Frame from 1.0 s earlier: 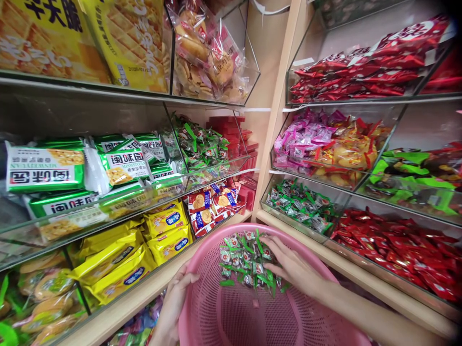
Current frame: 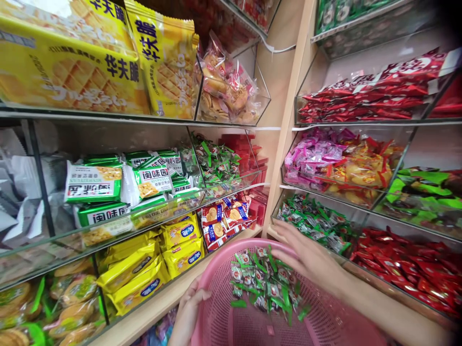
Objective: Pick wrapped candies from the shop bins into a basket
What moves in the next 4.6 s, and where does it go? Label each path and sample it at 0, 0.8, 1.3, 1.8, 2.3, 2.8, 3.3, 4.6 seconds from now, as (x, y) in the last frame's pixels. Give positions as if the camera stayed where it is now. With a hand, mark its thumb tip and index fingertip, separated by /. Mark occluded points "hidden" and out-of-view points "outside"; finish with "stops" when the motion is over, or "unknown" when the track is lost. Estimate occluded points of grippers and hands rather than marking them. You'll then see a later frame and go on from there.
pink plastic basket: (280, 312) (275, 307) (277, 312) (279, 322) stops
green-ended wrapped candy: hidden (213, 179) (223, 174) (271, 210) (264, 249) (258, 247) hidden hidden
right hand: (278, 253)/(269, 228) (210, 184)/(219, 183) (219, 170)/(222, 175) (282, 205)/(276, 207) (275, 256)/(266, 254) (266, 257)/(255, 253) (264, 242)/(257, 237) (213, 172)/(218, 168)

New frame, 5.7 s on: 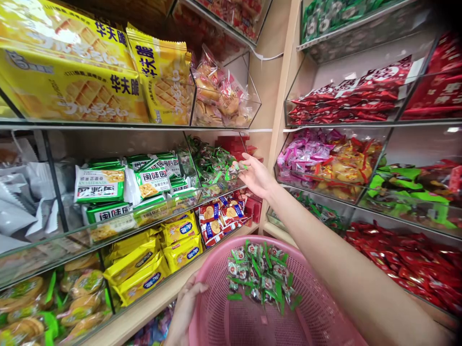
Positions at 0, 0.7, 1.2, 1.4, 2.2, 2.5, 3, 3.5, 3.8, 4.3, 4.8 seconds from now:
green-ended wrapped candy: (236, 168) (278, 253) (274, 253) (280, 244) (271, 250) hidden hidden hidden hidden hidden hidden
right hand: (242, 162)/(245, 153) (281, 244)/(277, 233) (276, 243)/(268, 236) (282, 232)/(278, 225) (268, 237)/(262, 234) (270, 237)/(265, 232) (286, 264)/(284, 257) (281, 252)/(272, 246) (272, 224)/(265, 223) (206, 172)/(216, 174) (212, 176)/(215, 182)

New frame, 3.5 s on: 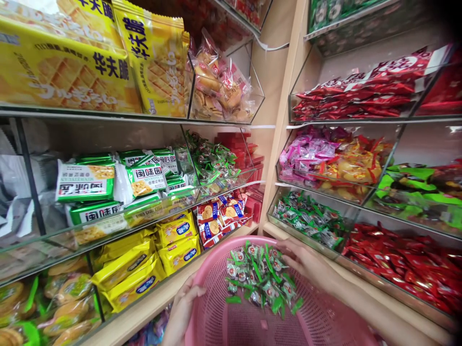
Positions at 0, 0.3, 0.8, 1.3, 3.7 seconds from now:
pink plastic basket: (272, 312) (272, 313) (272, 311) (272, 311) (275, 325)
green-ended wrapped candy: hidden hidden (208, 175) (210, 180) (279, 272)
right hand: (283, 255)/(274, 247) (274, 225)/(267, 224) (205, 170)/(216, 172) (211, 173)/(214, 180) (279, 259)/(284, 269)

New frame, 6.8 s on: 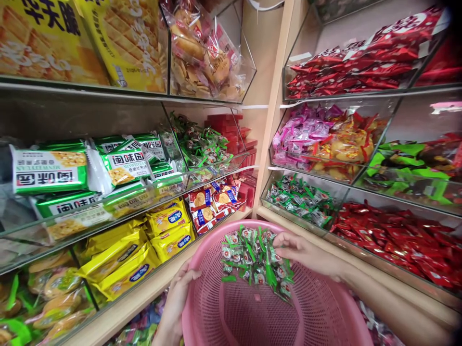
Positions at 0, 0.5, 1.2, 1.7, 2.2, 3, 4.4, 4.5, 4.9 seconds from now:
pink plastic basket: (269, 300) (267, 300) (264, 293) (265, 285) (264, 283) (264, 291) (267, 297) (266, 295) (264, 279)
green-ended wrapped candy: (275, 255) (268, 264) hidden hidden hidden hidden hidden hidden hidden
green-ended wrapped candy: hidden hidden hidden hidden (193, 157) (256, 226) (271, 241) (270, 240) hidden
right hand: (277, 250)/(276, 250) (271, 274)/(270, 262) (269, 265)/(261, 260) (220, 162)/(222, 158) (194, 162)/(192, 153) (261, 216)/(253, 216) (274, 238)/(278, 245) (275, 239)/(278, 246) (252, 178)/(251, 177)

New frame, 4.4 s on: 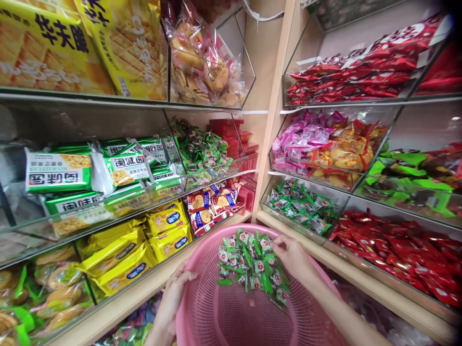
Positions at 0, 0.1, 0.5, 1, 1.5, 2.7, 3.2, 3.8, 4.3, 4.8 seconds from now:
pink plastic basket: (261, 304) (261, 301) (259, 285) (255, 282) (256, 282) (261, 300) (261, 301) (261, 303) (260, 297) (259, 289)
green-ended wrapped candy: hidden hidden hidden (209, 164) (215, 153) (273, 234) (273, 241) (266, 255) hidden hidden
left hand: (198, 275)/(200, 254) (197, 275)/(200, 254) (193, 277)/(198, 258) (191, 279)/(198, 259) (191, 276)/(198, 259) (197, 273)/(199, 259) (197, 274)/(199, 256) (196, 273)/(199, 254) (196, 274)/(200, 255) (193, 275)/(196, 263)
right hand: (272, 244)/(275, 251) (272, 245)/(275, 252) (250, 183)/(249, 183) (210, 162)/(213, 158) (222, 149)/(218, 152) (278, 223)/(280, 231) (277, 231)/(277, 235) (265, 245)/(273, 247) (264, 242)/(277, 250) (206, 154)/(214, 153)

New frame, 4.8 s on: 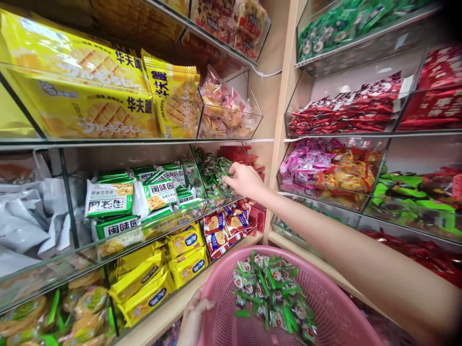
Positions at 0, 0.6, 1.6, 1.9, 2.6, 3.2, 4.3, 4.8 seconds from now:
pink plastic basket: (284, 319) (284, 328) (287, 332) (288, 332) (287, 334) (289, 338) outside outside
green-ended wrapped candy: (223, 182) (218, 186) (286, 247) (299, 264) (287, 252) (292, 266) hidden hidden
left hand: (212, 302)/(214, 288) (213, 302)/(216, 283) (215, 302)/(216, 290) (218, 299)/(219, 283) (218, 300)/(218, 284) (220, 300)/(217, 280) (254, 326)/(249, 301) (261, 298)/(258, 291)
right hand: (225, 178)/(231, 177) (218, 186)/(225, 183) (298, 251)/(295, 250) (318, 287)/(306, 278) (298, 253)/(297, 260) (302, 268)/(301, 273) unknown

